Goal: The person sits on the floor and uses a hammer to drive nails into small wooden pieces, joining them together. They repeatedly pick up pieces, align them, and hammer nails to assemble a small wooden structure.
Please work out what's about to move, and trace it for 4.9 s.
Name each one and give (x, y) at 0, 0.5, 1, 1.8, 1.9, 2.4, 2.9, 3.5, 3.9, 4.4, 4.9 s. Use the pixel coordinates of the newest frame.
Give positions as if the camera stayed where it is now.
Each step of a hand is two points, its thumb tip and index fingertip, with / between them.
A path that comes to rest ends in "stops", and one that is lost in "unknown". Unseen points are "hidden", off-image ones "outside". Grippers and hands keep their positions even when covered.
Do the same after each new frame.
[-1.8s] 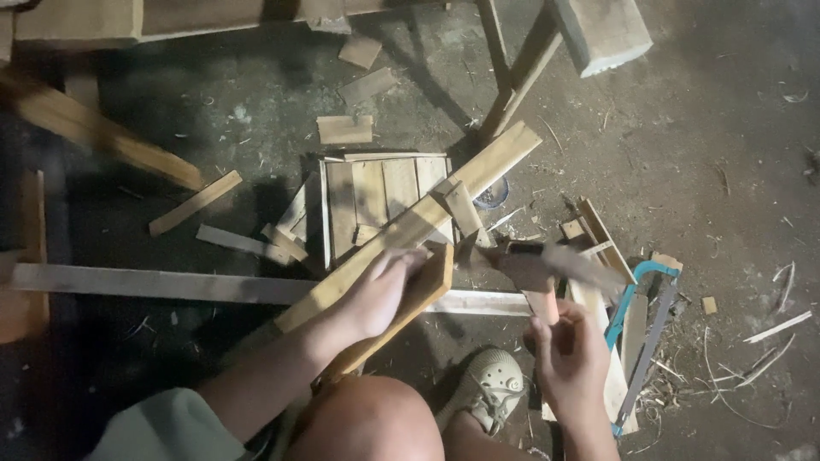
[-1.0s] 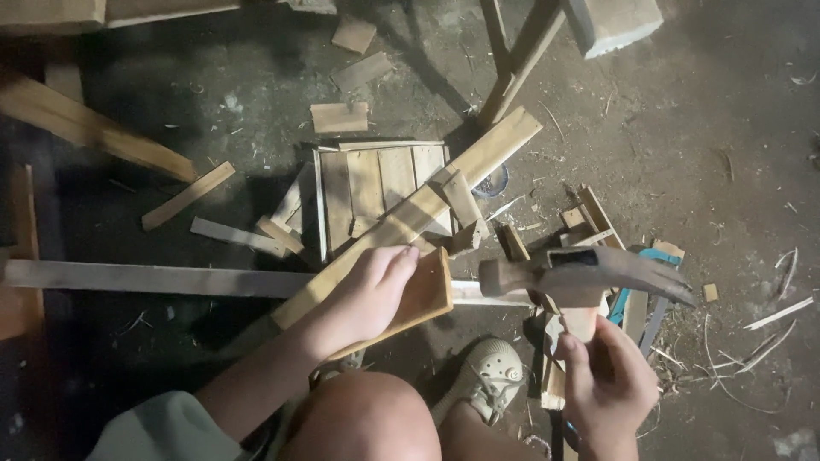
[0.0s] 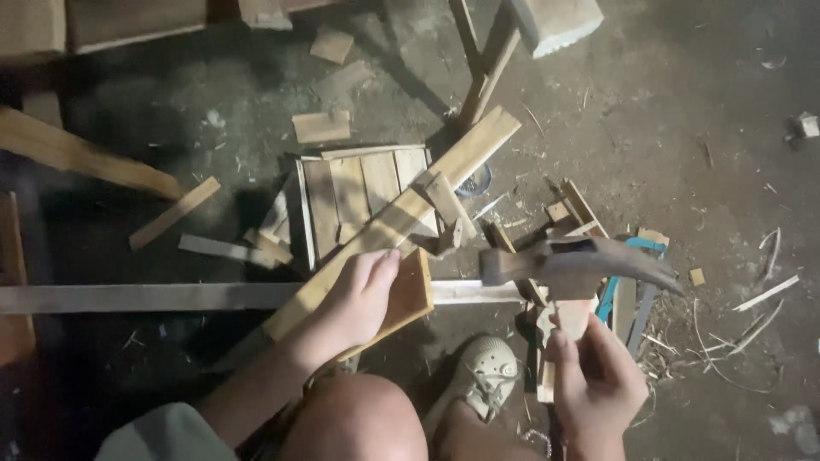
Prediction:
claw hammer: (571, 295) (512, 290) (552, 286) (555, 291) (560, 289) (581, 285) (532, 286) (600, 291) (575, 291) (560, 280) (534, 285)
three-piece wooden frame: (407, 292) (399, 288) (405, 284) (408, 282) (408, 283) (406, 284) (389, 282) (383, 271) (406, 270) (364, 282) (387, 268)
left hand: (394, 254)/(401, 283) (384, 254)/(387, 252) (392, 243)/(393, 274) (394, 247)/(394, 271) (394, 248)/(397, 268) (390, 246)/(391, 274) (373, 246)/(381, 260) (368, 234)/(384, 229) (395, 234)/(404, 263) (338, 233)/(393, 256) (387, 289)/(391, 262)
right hand: (562, 339)/(581, 311) (518, 338)/(534, 317) (540, 334)/(561, 303) (549, 337)/(574, 314) (556, 336)/(582, 313) (578, 331)/(580, 329) (541, 345)/(550, 317) (586, 346)/(601, 325) (570, 345)/(584, 320) (554, 331)/(572, 308) (532, 331)/(541, 310)

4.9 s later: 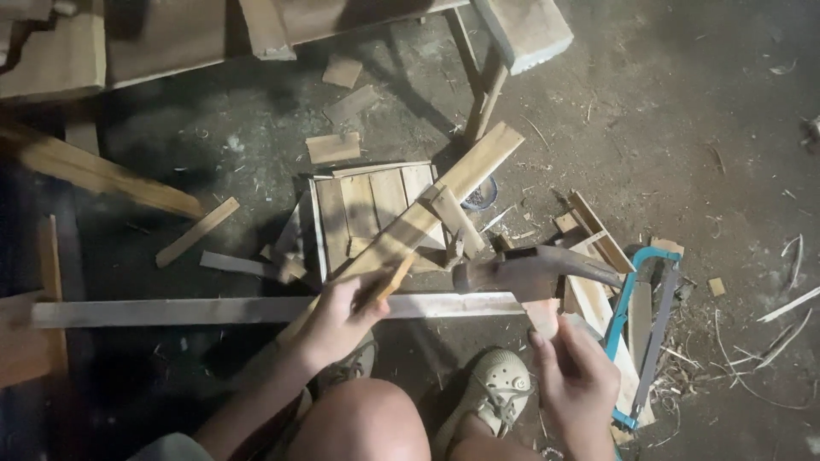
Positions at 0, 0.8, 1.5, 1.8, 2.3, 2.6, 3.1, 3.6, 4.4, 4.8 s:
claw hammer: (538, 295) (510, 294) (489, 296) (559, 287) (518, 294) (575, 293) (506, 293) (586, 285) (568, 292) (561, 293)
three-piece wooden frame: (392, 282) (395, 285) (403, 282) (399, 275) (406, 280) (403, 275) (404, 266) (422, 242) (436, 232) (438, 233)
left hand: (392, 303)/(396, 276) (401, 308)/(389, 269) (414, 308)/(392, 255) (410, 303)/(384, 250) (418, 304)/(391, 250) (411, 307)/(383, 246) (412, 294)/(392, 242) (428, 271)/(421, 206) (440, 254)/(441, 206) (443, 252)/(440, 203)
right hand: (538, 341)/(547, 320) (526, 347)/(530, 323) (508, 348)/(517, 324) (557, 345)/(568, 321) (525, 349)/(529, 361) (573, 348)/(586, 326) (519, 343)/(525, 327) (579, 316)/(581, 315) (564, 315)/(571, 314) (558, 316)/(568, 310)

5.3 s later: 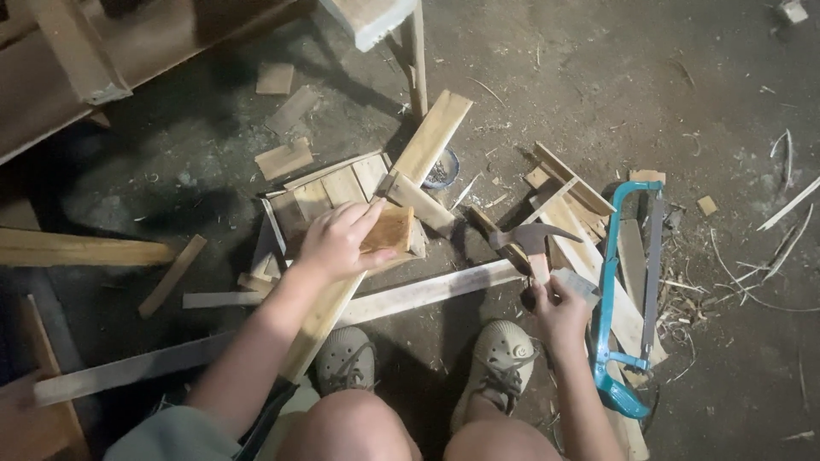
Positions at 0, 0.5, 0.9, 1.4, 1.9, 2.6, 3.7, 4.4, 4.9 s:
claw hammer: (538, 261) (536, 259) (530, 260) (537, 255) (503, 229) (462, 239) (449, 232) (479, 241) (502, 235)
three-piece wooden frame: (387, 230) (386, 230) (383, 230) (365, 238) (365, 235) (362, 240) (367, 252) (384, 242) (412, 235)
long wide yellowish plank: (395, 190) (395, 190) (395, 190) (395, 190) (395, 190) (395, 190) (395, 190) (388, 270) (354, 214)
left hand: (396, 250)/(382, 202) (395, 251)/(384, 202) (400, 251)/(384, 199) (403, 258)/(387, 203) (399, 260)/(385, 203) (400, 268)/(377, 207) (409, 273)/(387, 219) (340, 341)/(339, 342) (272, 277)/(268, 267)
right hand: (539, 287)/(544, 282) (535, 286)/(548, 278) (530, 292)/(543, 283) (520, 277)/(544, 293) (500, 260)/(499, 262) (471, 277)/(486, 285) (413, 267)/(430, 241) (441, 269)/(451, 249) (456, 268)/(478, 242)

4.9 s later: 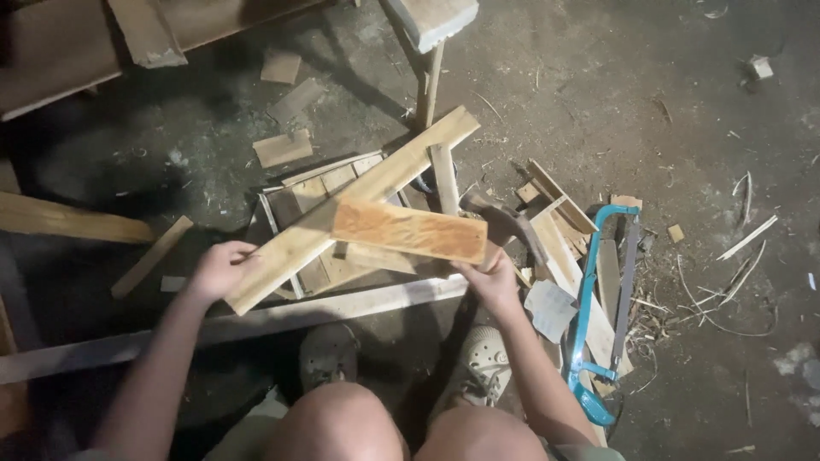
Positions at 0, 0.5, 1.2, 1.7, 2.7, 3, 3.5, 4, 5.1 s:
claw hammer: (497, 243) (556, 279) (545, 261) (469, 248) (553, 266) (486, 277) (515, 272) (513, 288) (591, 295)
three-piece wooden frame: (410, 234) (487, 242) (460, 243) (392, 251) (409, 256) (418, 261) (423, 260) (428, 256) (421, 252)
long wide yellowish plank: (355, 207) (334, 133) stops
slatted wooden tray: (336, 237) (341, 238) (323, 185) (317, 175) stops
left hand: (259, 262)/(255, 252) (369, 279)/(395, 260) (340, 232)/(347, 223) (363, 236)/(351, 197) (415, 277)/(414, 242) (417, 286)/(421, 243) (425, 284)/(422, 250) (417, 287)/(412, 260) (407, 269)/(422, 223)
right hand: (451, 270)/(473, 248) (516, 288)/(541, 274) (493, 278)/(517, 258) (432, 270)/(446, 256) (556, 270)/(534, 305) (476, 294)/(491, 304) (508, 284)/(507, 287) (516, 310)/(500, 249) (575, 305)/(564, 324)

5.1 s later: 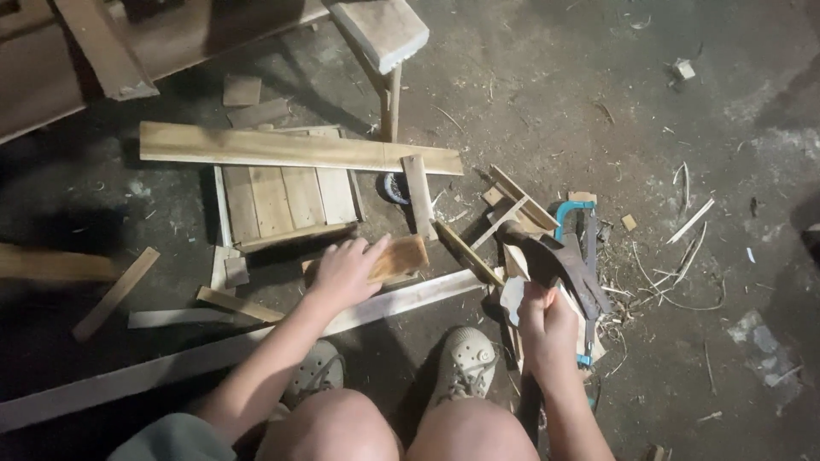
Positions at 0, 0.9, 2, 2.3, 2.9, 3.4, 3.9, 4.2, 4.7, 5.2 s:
claw hammer: (546, 282) (509, 262) (469, 275) (507, 258) (500, 262) (526, 289) (531, 290) (524, 289) (526, 285) (561, 289)
three-piece wooden frame: (389, 259) (389, 265) (392, 260) (393, 258) (389, 263) (378, 240) (356, 196) (340, 192) (301, 199) (286, 199)
left hand: (378, 277)/(388, 231) (391, 290)/(386, 253) (399, 283)/(387, 244) (394, 284)/(381, 247) (390, 285)/(378, 248) (371, 260)/(362, 214) (299, 244)/(302, 235) (286, 242)/(261, 245) (261, 243)/(255, 248) (252, 246)/(250, 256)
right hand: (533, 292)/(525, 311) (502, 266)/(493, 274) (461, 295)/(463, 282) (500, 273)/(494, 286) (486, 273)/(491, 290) (516, 299)/(511, 323) (522, 296)/(518, 318) (518, 298)/(513, 321) (514, 291)/(522, 308) (553, 302)/(564, 306)

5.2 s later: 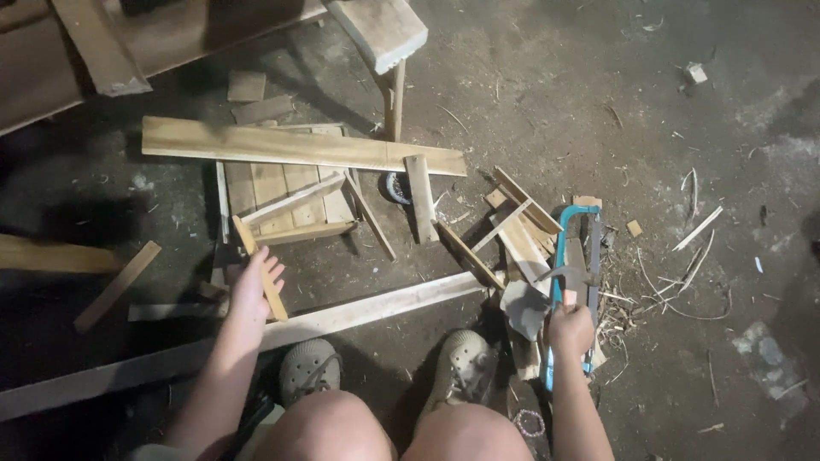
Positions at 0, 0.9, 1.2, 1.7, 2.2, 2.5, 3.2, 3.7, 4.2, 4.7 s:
claw hammer: (569, 295) (561, 310) (562, 321) stops
three-piece wooden frame: (297, 200) (294, 209) (309, 223) (358, 270) (358, 276) (359, 275) (366, 276) (356, 269) stops
left hand: (263, 245)/(261, 255) (263, 249)/(278, 259) (270, 251)/(282, 272) (305, 276)/(316, 297) (281, 258)/(289, 278) (300, 270)/(298, 281) (290, 258)/(291, 281) (268, 273)/(265, 276) (317, 297)/(283, 235) (300, 295)/(282, 255)
right hand: (560, 307)/(571, 312) (555, 325)/(563, 332) (508, 274)/(533, 252) (417, 297)/(415, 248) (409, 282)/(409, 250) (409, 283)/(408, 251) (416, 292)/(435, 241) (446, 310)/(459, 278) (505, 310)/(518, 314) (496, 315)/(509, 302)

